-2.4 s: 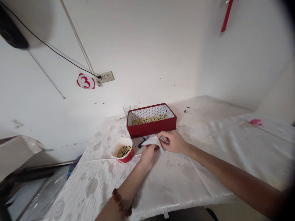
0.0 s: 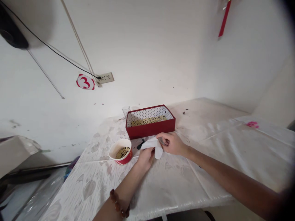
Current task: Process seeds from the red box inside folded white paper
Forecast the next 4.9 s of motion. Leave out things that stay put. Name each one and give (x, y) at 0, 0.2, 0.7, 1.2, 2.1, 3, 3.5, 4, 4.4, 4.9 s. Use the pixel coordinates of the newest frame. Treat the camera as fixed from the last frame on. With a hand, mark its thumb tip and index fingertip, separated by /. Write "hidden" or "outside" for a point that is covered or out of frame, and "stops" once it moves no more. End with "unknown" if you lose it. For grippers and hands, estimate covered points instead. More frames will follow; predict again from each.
white paper tissue: (153, 145) (152, 143) (152, 143) (160, 143) (160, 146) (155, 145) (156, 146) stops
left hand: (158, 143)/(155, 142) (158, 142)/(155, 142) (156, 143)/(155, 141) (151, 140)/(151, 141) (161, 146)/(156, 141) (156, 142)/(154, 142) (161, 144)/(155, 138) stops
right hand: (159, 143)/(157, 140) (159, 142)/(157, 140) (158, 139)/(157, 139) (128, 147)/(130, 146) (157, 126)/(158, 126) (152, 108)/(152, 109) (167, 135)/(165, 135) (162, 138)/(160, 138) (163, 140)/(159, 140) (163, 141)/(159, 140)

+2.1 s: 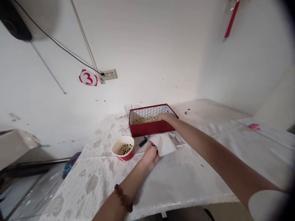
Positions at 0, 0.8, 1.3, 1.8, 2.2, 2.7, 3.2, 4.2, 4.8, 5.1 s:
left hand: (164, 144)/(158, 139) (160, 140)/(156, 140) (164, 141)/(158, 136) (164, 143)/(157, 141) (164, 142)/(159, 142) (164, 141)/(159, 139) (165, 143)/(162, 141) stops
right hand: (159, 125)/(160, 125) (156, 106)/(155, 108) (171, 133)/(169, 133) (166, 136)/(163, 136) (166, 138)/(163, 138) (166, 139)/(163, 138) (166, 140)/(162, 139) (167, 140)/(165, 140) stops

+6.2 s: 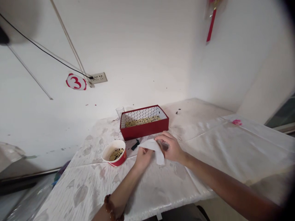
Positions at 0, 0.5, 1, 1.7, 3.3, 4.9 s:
left hand: (157, 145)/(156, 145) (157, 145)/(155, 142) (155, 145)/(154, 143) (155, 145)/(155, 143) (150, 147)/(149, 148) (156, 148)/(155, 145)
right hand: (157, 143)/(155, 142) (157, 143)/(156, 142) (157, 143)/(155, 141) (156, 145)/(155, 143) (115, 143)/(123, 146) (152, 126)/(155, 125)

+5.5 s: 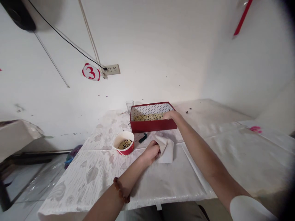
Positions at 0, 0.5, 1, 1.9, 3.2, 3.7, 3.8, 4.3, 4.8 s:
white paper tissue: (165, 147) (163, 144) (161, 139) stops
left hand: (168, 146)/(166, 143) (166, 145)/(162, 139) (164, 140)/(160, 136) (165, 142)/(163, 138) (165, 139)/(165, 138) (167, 140)/(166, 141) (167, 140)/(166, 139) (163, 141)/(162, 145) (164, 139)/(162, 142)
right hand: (161, 122)/(164, 120) (161, 119)/(161, 117) (168, 124)/(166, 121) (165, 139)/(161, 136) (165, 139)/(163, 136) stops

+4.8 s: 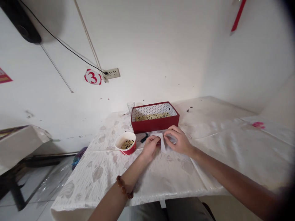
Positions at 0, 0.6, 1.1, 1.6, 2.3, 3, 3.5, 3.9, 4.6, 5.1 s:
white paper tissue: (160, 139) (165, 141) (165, 142) (164, 142) (165, 143) (165, 144) (166, 144) (166, 144) (164, 142) (163, 142)

